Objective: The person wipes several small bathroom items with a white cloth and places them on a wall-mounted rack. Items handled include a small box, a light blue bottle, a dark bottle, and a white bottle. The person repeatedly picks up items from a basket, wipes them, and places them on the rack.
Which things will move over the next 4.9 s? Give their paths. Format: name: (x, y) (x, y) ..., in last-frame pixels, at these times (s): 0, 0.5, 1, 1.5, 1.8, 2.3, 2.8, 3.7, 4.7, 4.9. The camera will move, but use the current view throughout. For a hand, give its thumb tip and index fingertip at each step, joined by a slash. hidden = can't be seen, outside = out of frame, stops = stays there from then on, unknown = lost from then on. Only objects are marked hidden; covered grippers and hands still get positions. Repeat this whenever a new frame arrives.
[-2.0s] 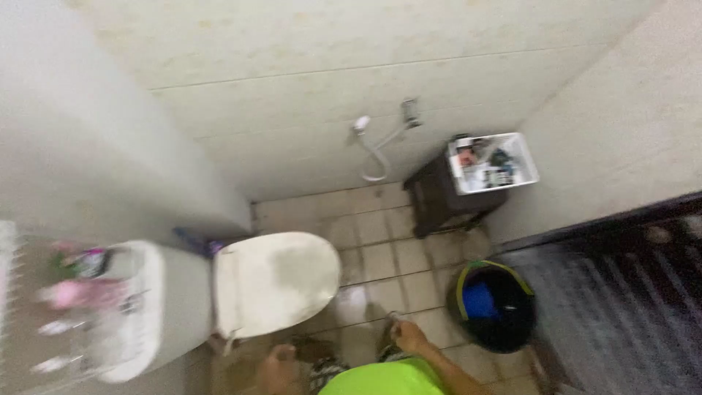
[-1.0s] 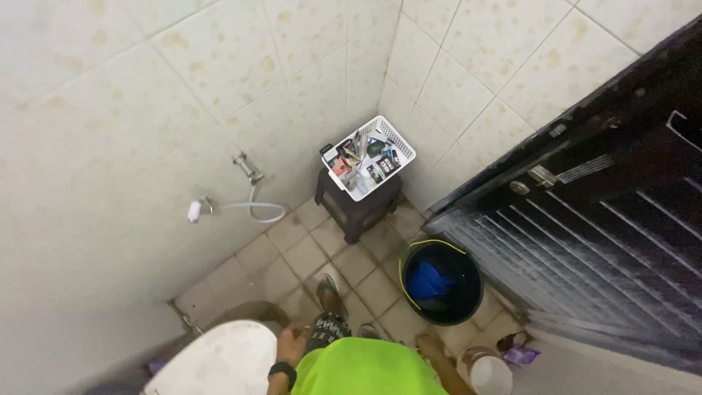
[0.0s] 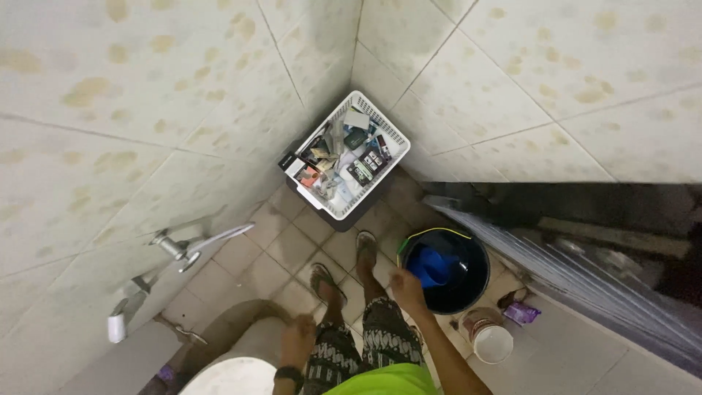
left hand: (312, 323)/(312, 317) (351, 223)/(342, 204) (357, 221)/(346, 209) (354, 222)/(345, 211) (355, 219)/(347, 210) (356, 218)/(349, 208) (356, 219)/(350, 209) (356, 219)/(350, 206) (354, 218)/(349, 207) (352, 212)/(350, 203)
right hand: (392, 278)/(388, 272) (376, 201)/(373, 191) (361, 179)/(361, 172) (351, 180)/(356, 171) (359, 176)/(362, 168) (367, 170)/(373, 155) (360, 172)/(368, 159) (364, 168)/(363, 159) (374, 150)/(386, 139) (376, 153)/(383, 146)

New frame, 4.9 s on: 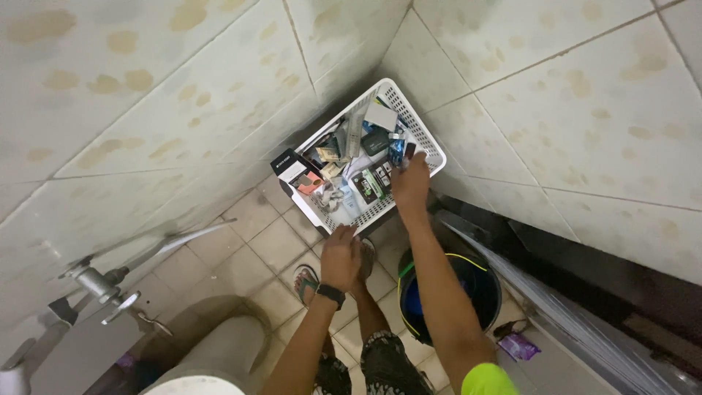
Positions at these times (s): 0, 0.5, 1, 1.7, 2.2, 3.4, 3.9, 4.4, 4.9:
small dark bottle with black cap: (408, 155) (325, 235) (303, 252) (308, 272) hidden hidden outside outside outside
white wiping cloth: (327, 197) (327, 197) (327, 197) (342, 233) outside outside outside outside outside
left hand: (357, 240)/(356, 226) (332, 230)/(327, 218) (310, 252)/(307, 240) (306, 254)/(317, 246) (298, 383)/(323, 343) outside outside outside outside
right hand: (399, 167)/(410, 160) (338, 255)/(337, 241) (336, 206)/(342, 196) (369, 233)/(368, 228) outside outside outside outside outside

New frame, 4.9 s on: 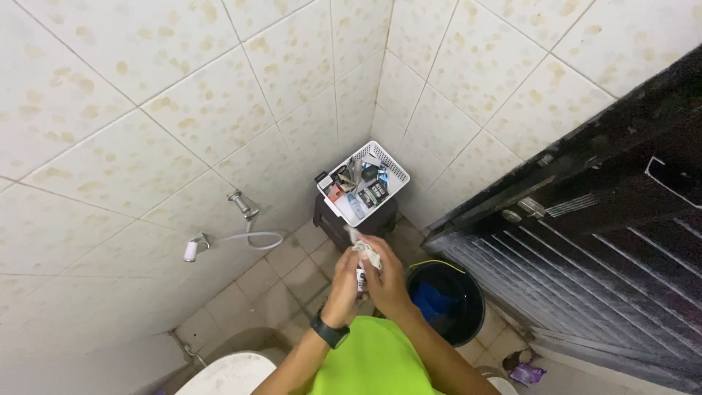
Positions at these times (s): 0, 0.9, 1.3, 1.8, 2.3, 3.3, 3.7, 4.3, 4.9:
small dark bottle with black cap: (361, 276) (334, 252) (348, 246) (361, 241) (339, 239) (342, 252) (343, 258) (333, 224) (342, 231)
white wiping cloth: (365, 250) (345, 265) (363, 258) (383, 243) (369, 251) (351, 228) (341, 224) (346, 233) (368, 233)
left hand: (359, 249)/(372, 252) (320, 233)/(329, 253) (337, 233)/(348, 243) (365, 246)/(367, 240) (337, 229)/(341, 228) (358, 241)/(362, 236) (344, 237)/(352, 240) (339, 226)/(336, 218) (353, 231)/(343, 223)
right hand: (364, 255)/(358, 237) (335, 276)/(337, 246) (353, 255)/(348, 247) (374, 233)/(370, 235) (349, 251)/(356, 246) (359, 234)/(348, 221) (349, 236)/(342, 220) (339, 238)/(337, 219) (359, 221)/(356, 230)

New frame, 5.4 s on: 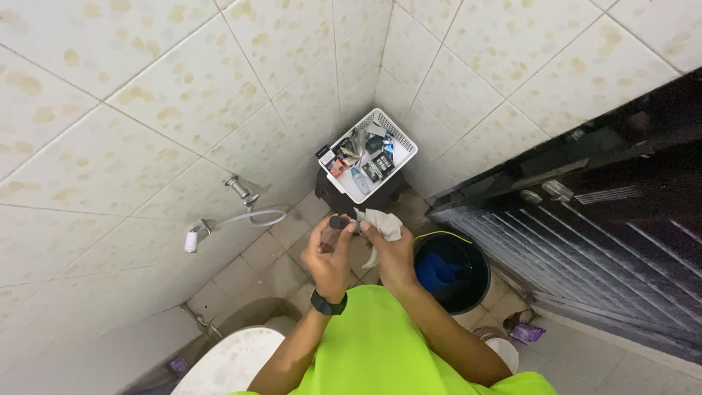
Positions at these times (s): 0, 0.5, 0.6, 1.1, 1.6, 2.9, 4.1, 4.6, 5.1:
small dark bottle with black cap: (343, 223) (342, 222) (341, 218) (357, 234) (330, 221) hidden (310, 245) (315, 222) (335, 215)
white wiping cloth: (382, 228) (352, 219) (352, 219) (363, 227) (347, 248) (292, 229) (320, 265) (364, 225) (364, 181)
left hand: (352, 228)/(337, 215) (354, 222)/(350, 213) (347, 222)/(344, 214) (368, 239)/(368, 233) (334, 227)/(318, 212) (305, 244)/(305, 233) (312, 250)/(306, 234) (321, 225)/(316, 219) (340, 218)/(332, 216)
right hand: (364, 225)/(371, 225) (365, 234)/(353, 212) (366, 238)/(354, 220) (369, 228)/(362, 224) (346, 232)/(339, 224) (299, 248)/(291, 224) (324, 240)/(309, 253) (361, 220)/(362, 220) (363, 183)/(366, 181)

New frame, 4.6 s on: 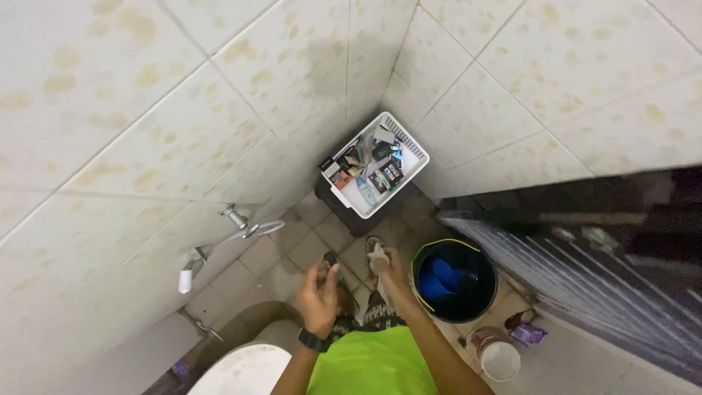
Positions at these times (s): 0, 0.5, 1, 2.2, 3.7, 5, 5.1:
small dark bottle with black cap: (327, 266) (346, 249) (355, 250) outside outside outside outside
white wiping cloth: (378, 261) (373, 197) (364, 192) (364, 192) hidden hidden hidden
left hand: (334, 271)/(328, 261) (352, 253)/(343, 248) (358, 251)/(349, 245) outside outside outside outside
right hand: (376, 259)/(376, 255) (372, 200)/(375, 197) (370, 210)/(368, 205) outside outside outside outside

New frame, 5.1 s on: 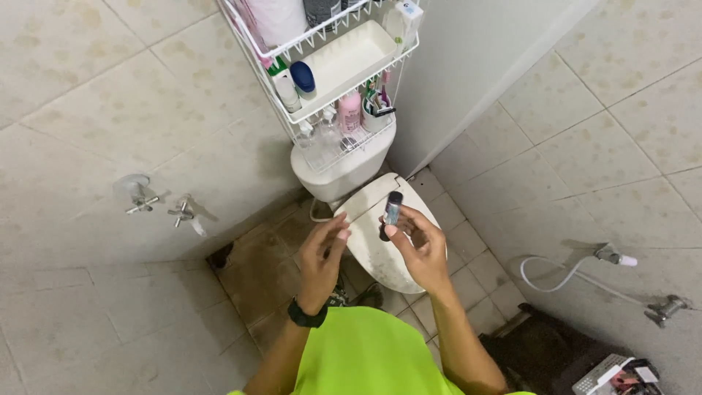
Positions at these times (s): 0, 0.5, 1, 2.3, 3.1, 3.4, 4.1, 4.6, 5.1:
small dark bottle with black cap: (393, 211) (358, 173) (346, 80) hidden hidden hidden hidden hidden hidden
left hand: (344, 232)/(344, 213) (336, 173)/(340, 164) (311, 145)/(307, 118) (304, 144)/(301, 119) (324, 168)/(327, 155) (355, 198)/(361, 194) (444, 300)/(447, 295) (488, 384)/(493, 384) (491, 363)/(492, 363)
right hand: (388, 227)/(393, 206) (351, 178)/(365, 161) (341, 88)/(353, 71) (310, 110)/(316, 92) (358, 156)/(360, 148) (384, 217)/(384, 203) (474, 368)/(474, 355) outside outside

